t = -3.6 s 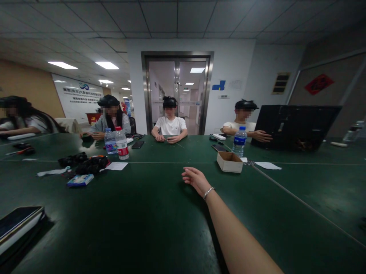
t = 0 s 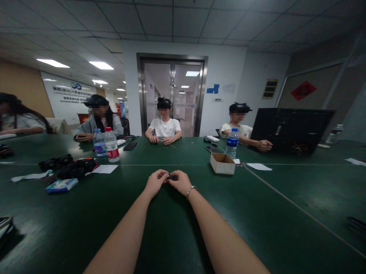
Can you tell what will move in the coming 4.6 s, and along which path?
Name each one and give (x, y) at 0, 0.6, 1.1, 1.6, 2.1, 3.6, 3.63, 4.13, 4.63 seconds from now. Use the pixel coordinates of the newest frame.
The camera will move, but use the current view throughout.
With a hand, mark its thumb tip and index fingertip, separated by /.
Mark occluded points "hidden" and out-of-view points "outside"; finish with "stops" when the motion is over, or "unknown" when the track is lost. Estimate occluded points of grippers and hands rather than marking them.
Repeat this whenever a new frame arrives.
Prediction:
right hand: (169, 180)/(169, 178) (173, 174)/(172, 173) (174, 173)/(175, 171) (174, 177)/(175, 172) (174, 177)/(174, 172) (175, 173)/(176, 172) stops

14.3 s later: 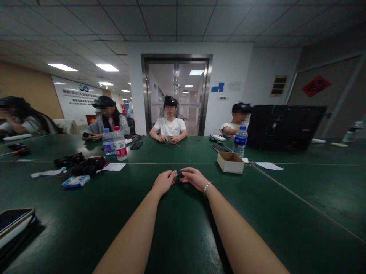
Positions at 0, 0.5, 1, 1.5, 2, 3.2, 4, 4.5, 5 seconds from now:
left hand: (176, 172)/(175, 180) (176, 170)/(175, 181) (176, 171)/(175, 181) (176, 172)/(175, 180) (177, 175)/(175, 176) (175, 172)/(176, 171) (175, 172)/(175, 176) (176, 176)/(175, 173) (174, 172)/(175, 173)

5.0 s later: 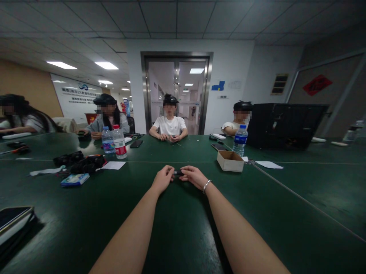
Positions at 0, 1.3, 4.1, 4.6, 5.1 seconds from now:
small black camera mount with silver knob: (178, 173) (176, 175) hidden (136, 224) (173, 172)
right hand: (181, 171)/(181, 169) (176, 181)/(176, 174) unknown

